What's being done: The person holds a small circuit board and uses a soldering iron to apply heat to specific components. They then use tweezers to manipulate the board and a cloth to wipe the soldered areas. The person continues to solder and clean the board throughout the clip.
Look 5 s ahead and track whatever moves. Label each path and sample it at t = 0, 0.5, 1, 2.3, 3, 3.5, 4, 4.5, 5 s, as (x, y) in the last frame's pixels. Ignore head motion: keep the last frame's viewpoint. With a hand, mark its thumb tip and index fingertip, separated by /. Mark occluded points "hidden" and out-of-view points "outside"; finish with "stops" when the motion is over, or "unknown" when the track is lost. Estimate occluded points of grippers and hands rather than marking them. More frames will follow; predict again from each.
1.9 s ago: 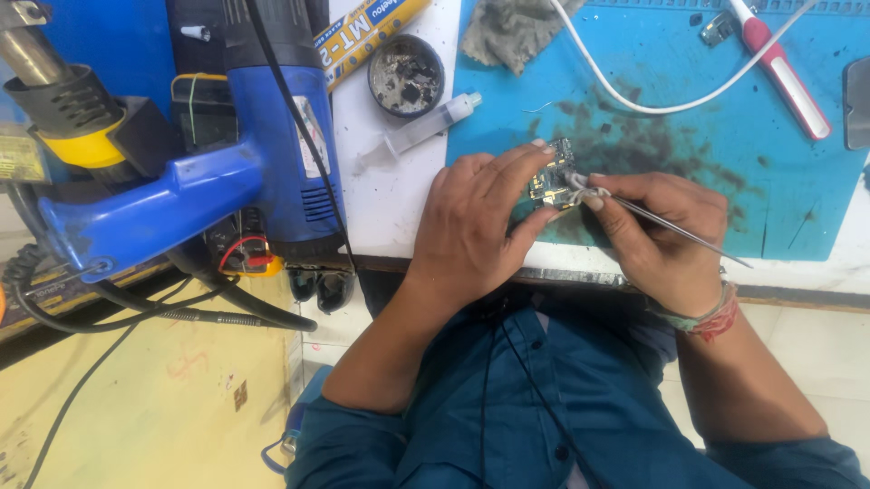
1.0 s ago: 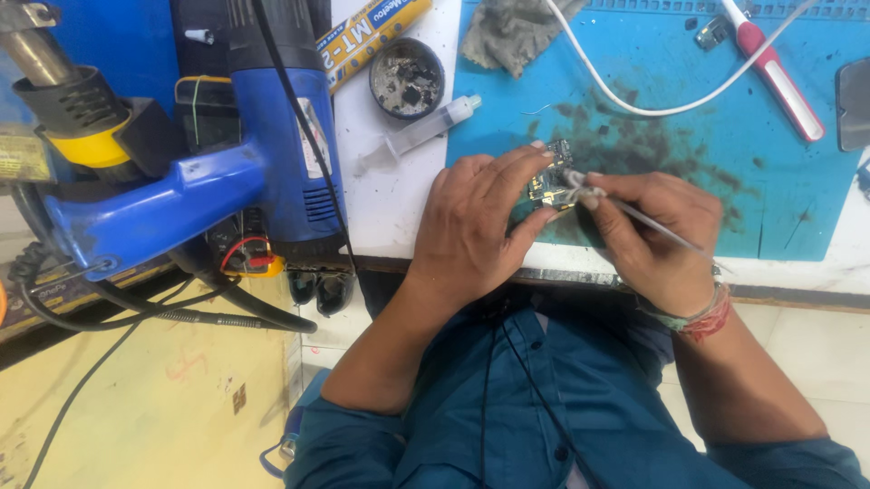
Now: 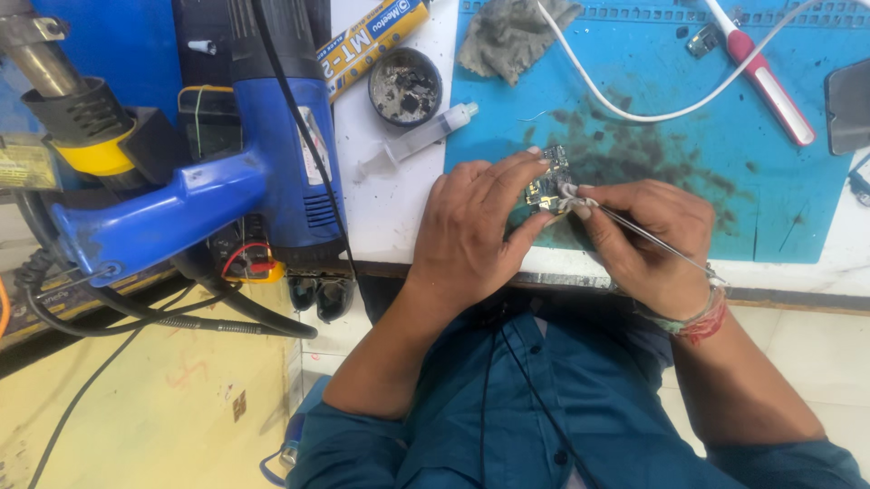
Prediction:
metal tweezers: (644, 236) (644, 234) (627, 247) (661, 238) (753, 283) (804, 294) (675, 259) (654, 242) (633, 247)
small crumpled grey cloth: (571, 200) (573, 195) (567, 197) (595, 194) (593, 272) (747, 157) stops
clear plastic syringe: (421, 137) (421, 137) (421, 137) (421, 137) (421, 137) (421, 137) (439, 138) (501, 185) (506, 188)
left hand: (546, 219)/(542, 160) (546, 219)/(541, 161) (546, 219)/(541, 164) (546, 218)/(543, 160) (548, 287)/(570, 265) (601, 229)/(637, 171) (442, 169)/(426, 136) (507, 196)/(506, 169) (508, 196)/(505, 169)
right hand: (579, 208)/(583, 189) (586, 202)/(590, 182) (584, 211)/(585, 195) (607, 197)/(613, 187) (749, 255)/(693, 270) (797, 261)/(813, 223) (643, 245)/(658, 226) (609, 233)/(619, 216) (585, 229)/(595, 214)

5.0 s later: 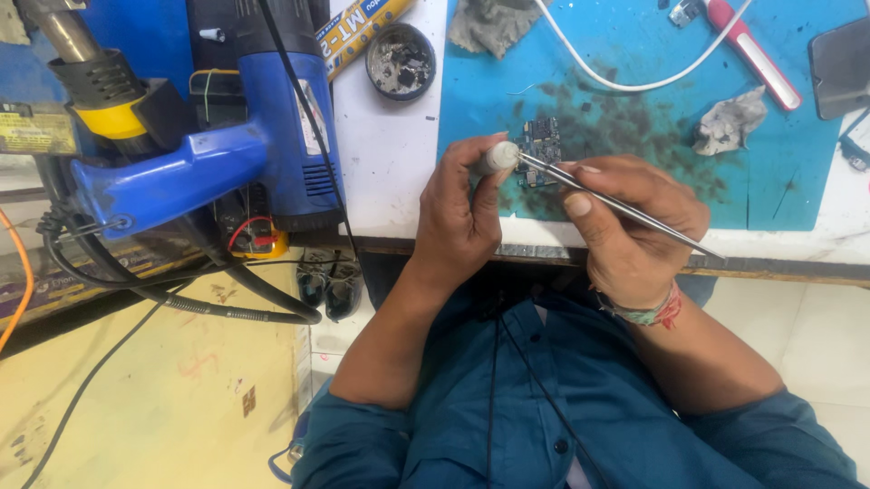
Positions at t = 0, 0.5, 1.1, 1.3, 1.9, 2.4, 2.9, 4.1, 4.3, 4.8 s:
metal tweezers: (620, 206) (618, 206) (619, 203) (619, 204) (672, 181) (653, 205) (623, 215) (623, 213) (625, 213) (619, 217)
clear plastic syringe: (498, 159) (500, 159) (502, 158) (503, 158) (456, 99) (435, 101) stops
left hand: (501, 168)/(496, 140) (503, 169)/(499, 141) (505, 167)/(501, 142) (506, 168)/(502, 140) (452, 127)/(440, 75) (568, 187)/(526, 126) (534, 194)/(525, 138) (536, 192)/(527, 148) stops
right hand: (573, 193)/(581, 176) (571, 193)/(581, 179) (575, 193)/(587, 172) (573, 193)/(586, 172) (631, 178)/(643, 156) (623, 189)/(631, 172) (588, 199)/(593, 185) stops

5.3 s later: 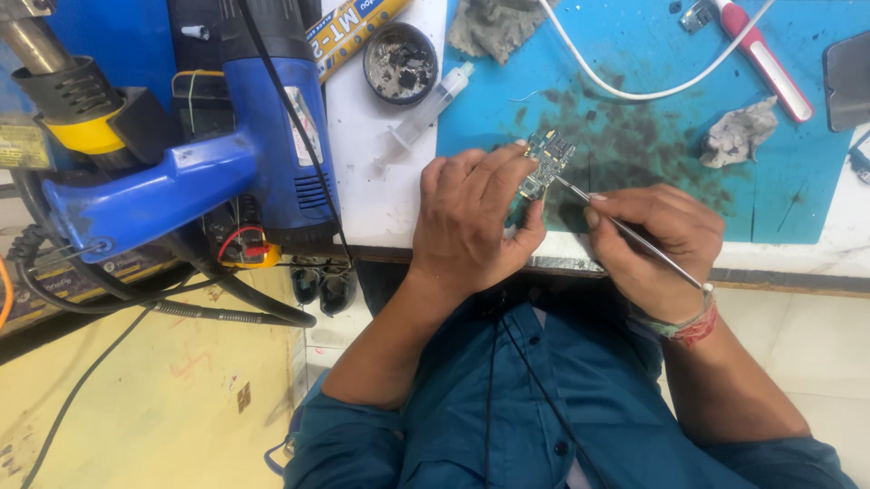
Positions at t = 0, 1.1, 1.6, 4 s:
right hand: (592, 212)/(595, 199) (595, 210)/(596, 197) (588, 210)/(592, 195) (677, 34)/(702, 5)

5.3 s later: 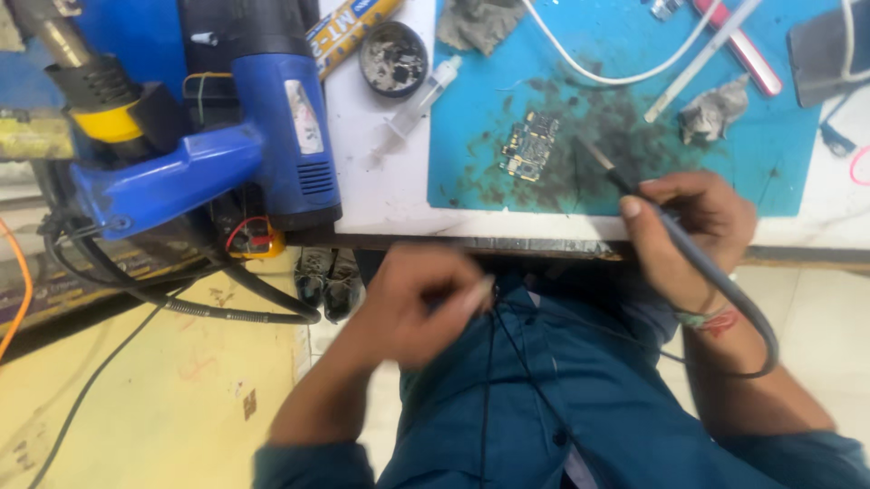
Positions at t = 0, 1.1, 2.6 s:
dark-handled soldering iron: (670, 234) (640, 224) (638, 223)
left hand: (486, 285)/(484, 289) (527, 199)/(513, 163) (526, 197)/(513, 162)
right hand: (636, 195)/(647, 180) (591, 201)/(601, 195) (589, 202)/(597, 191)

